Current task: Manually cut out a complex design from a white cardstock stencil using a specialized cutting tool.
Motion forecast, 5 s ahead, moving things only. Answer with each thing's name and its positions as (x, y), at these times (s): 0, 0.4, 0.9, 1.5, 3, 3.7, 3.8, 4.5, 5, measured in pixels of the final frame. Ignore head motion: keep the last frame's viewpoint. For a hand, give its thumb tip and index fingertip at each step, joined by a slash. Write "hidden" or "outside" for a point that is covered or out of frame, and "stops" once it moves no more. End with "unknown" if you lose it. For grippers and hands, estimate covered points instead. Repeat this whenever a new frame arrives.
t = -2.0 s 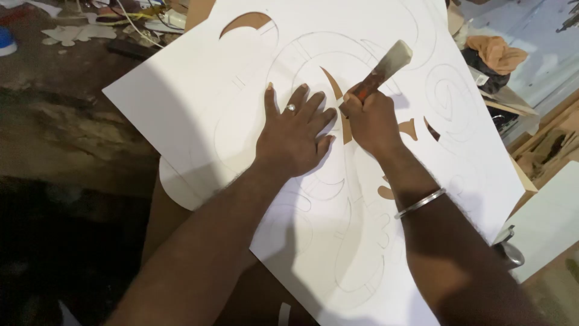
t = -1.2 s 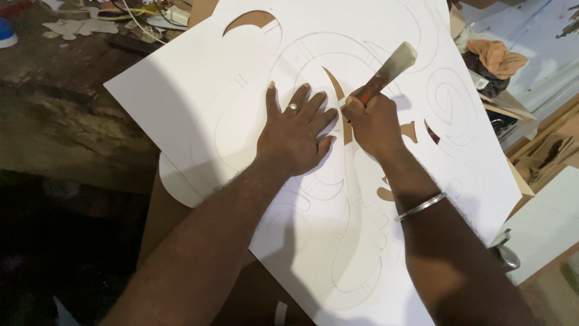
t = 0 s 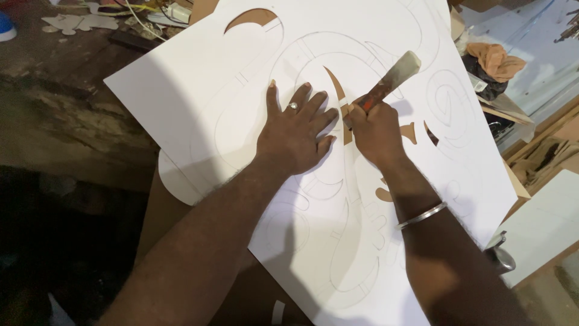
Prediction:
flat metal cutting knife with red grip: (385, 86) (386, 89) (389, 94) (392, 89) (403, 114) (402, 121) (399, 120) (394, 115) (388, 110)
left hand: (331, 138)/(332, 111) (330, 139)/(331, 111) (329, 138)/(332, 111) (331, 137)/(334, 110) (335, 159)/(341, 132) (335, 157)/(329, 132) (335, 155)/(328, 134) stops
right hand: (353, 108)/(352, 125) (355, 111)/(353, 126) (357, 115)/(354, 131) (358, 98)/(349, 106) (367, 113)/(358, 122) (367, 117)/(362, 116) (364, 118)/(357, 120) (357, 118)/(349, 127) (355, 115)/(350, 121)

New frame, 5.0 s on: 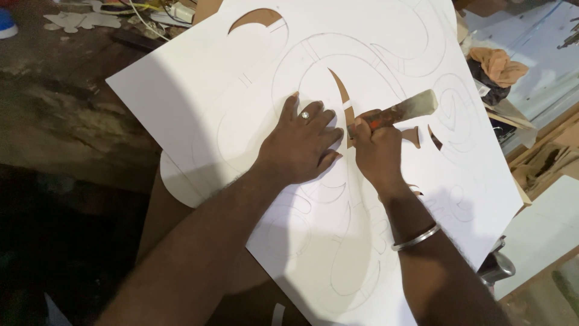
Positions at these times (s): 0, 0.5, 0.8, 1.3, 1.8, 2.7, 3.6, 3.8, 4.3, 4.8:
flat metal cutting knife with red grip: (394, 114) (393, 119) (392, 118) (406, 124) (402, 124) (402, 126) (395, 126) (396, 126) (397, 130) (408, 194)
left hand: (337, 158)/(333, 138) (336, 157)/(333, 136) (336, 157)/(334, 134) (336, 156)/(333, 136) (337, 158)/(337, 134) (335, 157)/(335, 134) (336, 158)/(335, 136) (335, 157)/(334, 137) (335, 156)/(334, 134) (334, 173)/(342, 141)
right hand: (360, 119)/(355, 125) (360, 123)/(354, 126) (358, 124)/(355, 128) (368, 125)/(359, 137) (366, 124)/(359, 127) (366, 124)/(360, 126) (361, 128)/(356, 134) (360, 129)/(356, 133) (359, 129)/(353, 132) (368, 183)/(366, 179)

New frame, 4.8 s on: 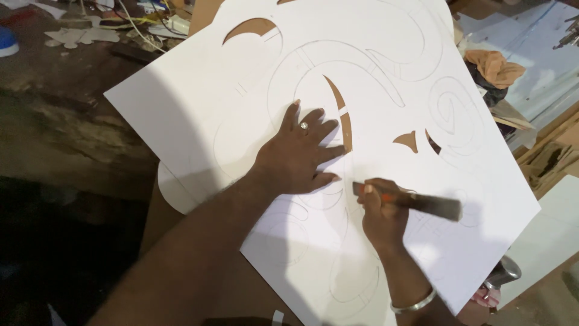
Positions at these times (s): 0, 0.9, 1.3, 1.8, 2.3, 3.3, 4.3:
flat metal cutting knife with red grip: (409, 200) (403, 191) (392, 168) (392, 165) (392, 161) (390, 149) (388, 158)
left hand: (333, 180)/(341, 148) (330, 180)/(332, 158) (328, 175)/(329, 152) stops
right hand: (368, 189)/(366, 185) (367, 180)/(361, 178) (357, 161)/(350, 167) (355, 160)/(351, 165) (354, 157)/(351, 164) (354, 154)/(350, 162) (354, 164)/(349, 173)

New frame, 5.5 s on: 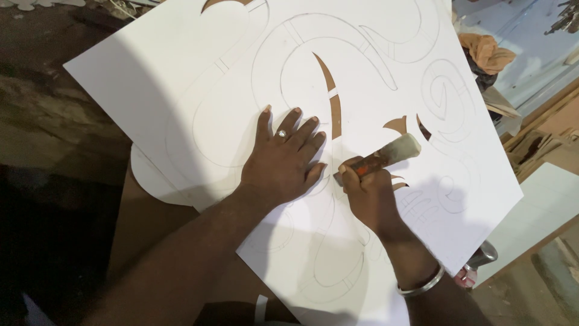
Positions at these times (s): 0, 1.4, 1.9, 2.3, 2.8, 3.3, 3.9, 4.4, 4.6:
flat metal cutting knife with red grip: (379, 159) (374, 176) (371, 174) (398, 136) (395, 136) (389, 119) (387, 125) (385, 129) (385, 133)
left hand: (320, 166)/(317, 135) (318, 166)/(317, 135) (321, 169)/(318, 135) (326, 184)/(328, 149) stops
right hand: (344, 169)/(342, 177) (344, 188)/(345, 194) (345, 191)/(350, 198) (357, 139)/(352, 145) (355, 136)/(352, 142) (353, 132)/(349, 143) (351, 138)/(348, 145) (350, 142)/(348, 150) (349, 146)/(351, 157)

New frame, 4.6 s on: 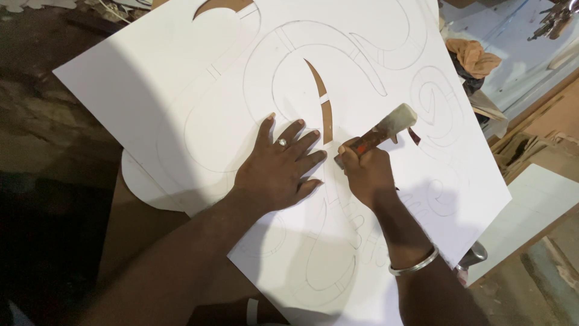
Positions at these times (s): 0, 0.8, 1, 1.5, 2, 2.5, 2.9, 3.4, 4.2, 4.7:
flat metal cutting knife with red grip: (377, 135) (373, 145) (372, 148) (371, 157) (372, 166) (370, 173) (365, 171) (382, 176) (388, 198) (387, 201)
left hand: (318, 185)/(321, 152) (317, 184)/(318, 153) (316, 184)/(318, 153) (316, 183)/(318, 153) (316, 182)/(318, 152) (316, 182)/(318, 152) (316, 182)/(318, 151) (317, 182)/(324, 146) (316, 181)/(320, 161) (316, 173)/(322, 156)
right hand: (341, 149)/(344, 159) (341, 160)/(343, 173) (340, 162)/(342, 176) (341, 171)/(344, 180) (344, 181)/(347, 188) (343, 188)/(347, 197) (341, 189)/(346, 193) (343, 188)/(341, 190) (347, 189)/(343, 187) (348, 190)/(344, 186)

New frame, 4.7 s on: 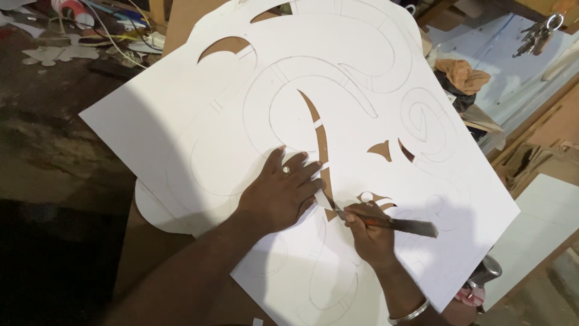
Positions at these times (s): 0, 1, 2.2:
narrow white cardstock strip: (321, 197) (313, 193) (315, 215)
left hand: (315, 199)/(319, 182) (298, 189)/(313, 178) (317, 223)/(321, 202)

